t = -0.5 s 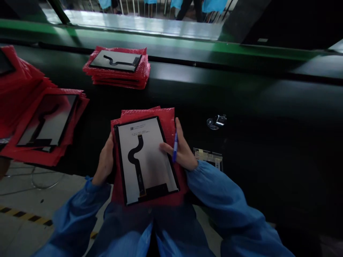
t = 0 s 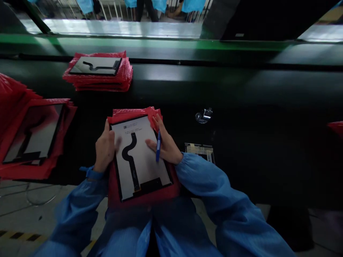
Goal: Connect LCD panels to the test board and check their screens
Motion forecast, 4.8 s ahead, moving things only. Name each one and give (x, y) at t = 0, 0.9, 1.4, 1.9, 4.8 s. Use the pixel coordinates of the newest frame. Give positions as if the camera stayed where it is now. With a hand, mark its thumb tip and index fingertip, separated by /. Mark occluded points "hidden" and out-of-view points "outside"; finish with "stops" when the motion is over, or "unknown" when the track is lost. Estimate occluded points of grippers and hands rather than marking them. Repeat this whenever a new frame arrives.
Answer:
LCD panel with black flex cable: (140, 157) (139, 154) (136, 155) (139, 156) (161, 149)
stack of panels in red bubble sleeves: (143, 158) (141, 153) (140, 151) (162, 151) (162, 151)
blue pen: (159, 145) (169, 183) (165, 189) (199, 172) (235, 209)
right hand: (147, 137)/(156, 109) (152, 190)/(153, 159) (151, 196)/(151, 167) (176, 158)/(177, 147) (200, 170)/(198, 171)

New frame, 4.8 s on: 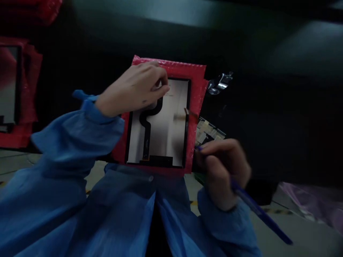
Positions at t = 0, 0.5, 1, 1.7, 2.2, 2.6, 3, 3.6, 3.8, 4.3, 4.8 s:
LCD panel with black flex cable: (159, 123) (167, 122) (166, 119) (158, 126) (158, 127) (158, 128) (158, 129) (164, 125) (163, 125) stops
blue pen: (252, 203) (198, 176) (219, 162) (243, 146) (238, 123) (225, 124) (224, 125) (227, 132) (227, 136) (224, 139) (219, 141)
test circuit board with ribbon cable: (209, 136) (201, 138) (204, 140) (207, 141) (207, 137) (206, 138) (208, 137) (227, 129) (229, 127) (228, 128) (226, 127)
left hand: (168, 92)/(164, 92) (167, 85)/(161, 90) (169, 91)/(167, 86) (168, 84)/(157, 102) (169, 87)/(158, 102) (168, 89)/(158, 106) (168, 87)/(158, 105) (175, 91)/(162, 113) (182, 108)/(175, 118) (178, 114)/(178, 120) (182, 119)/(181, 124)
right hand: (210, 152)/(206, 152) (157, 150)/(168, 162) unknown

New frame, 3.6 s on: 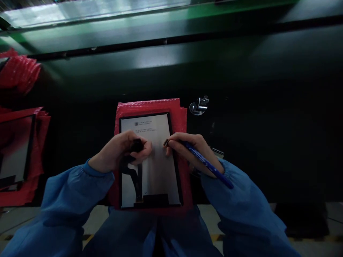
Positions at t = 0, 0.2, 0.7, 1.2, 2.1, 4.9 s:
blue pen: (207, 164) (210, 168) (208, 171) (204, 173) (204, 172) (237, 144)
test circuit board with ribbon cable: (212, 157) (214, 154) (213, 154) (211, 153) (210, 153) (214, 144)
left hand: (147, 135)/(139, 157) (158, 147)/(154, 157) (158, 150)/(160, 156) (163, 155)/(164, 159) (162, 154)/(163, 158) unknown
right hand: (167, 141)/(164, 147) (166, 146)/(166, 153) (166, 150)/(167, 157) (164, 153)/(164, 159) (163, 154)/(164, 159) (226, 131)/(220, 130)

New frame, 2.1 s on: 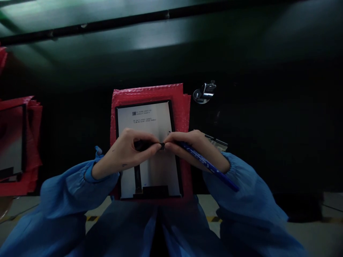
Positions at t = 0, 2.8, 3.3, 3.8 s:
blue pen: (208, 166) (243, 134) stops
test circuit board with ribbon cable: (215, 145) (218, 135) stops
right hand: (163, 146)/(164, 151) (232, 120)/(225, 119) stops

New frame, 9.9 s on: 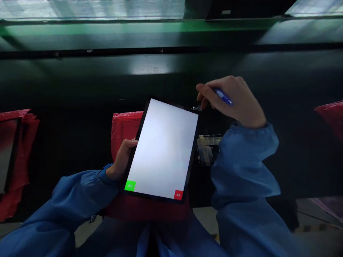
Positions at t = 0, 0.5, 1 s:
LCD panel with black flex cable: hidden (161, 150) (165, 143)
blue pen: (223, 96) (223, 110) (226, 100)
right hand: (193, 86)/(198, 105) (190, 110)/(207, 120) (184, 93)/(196, 106)

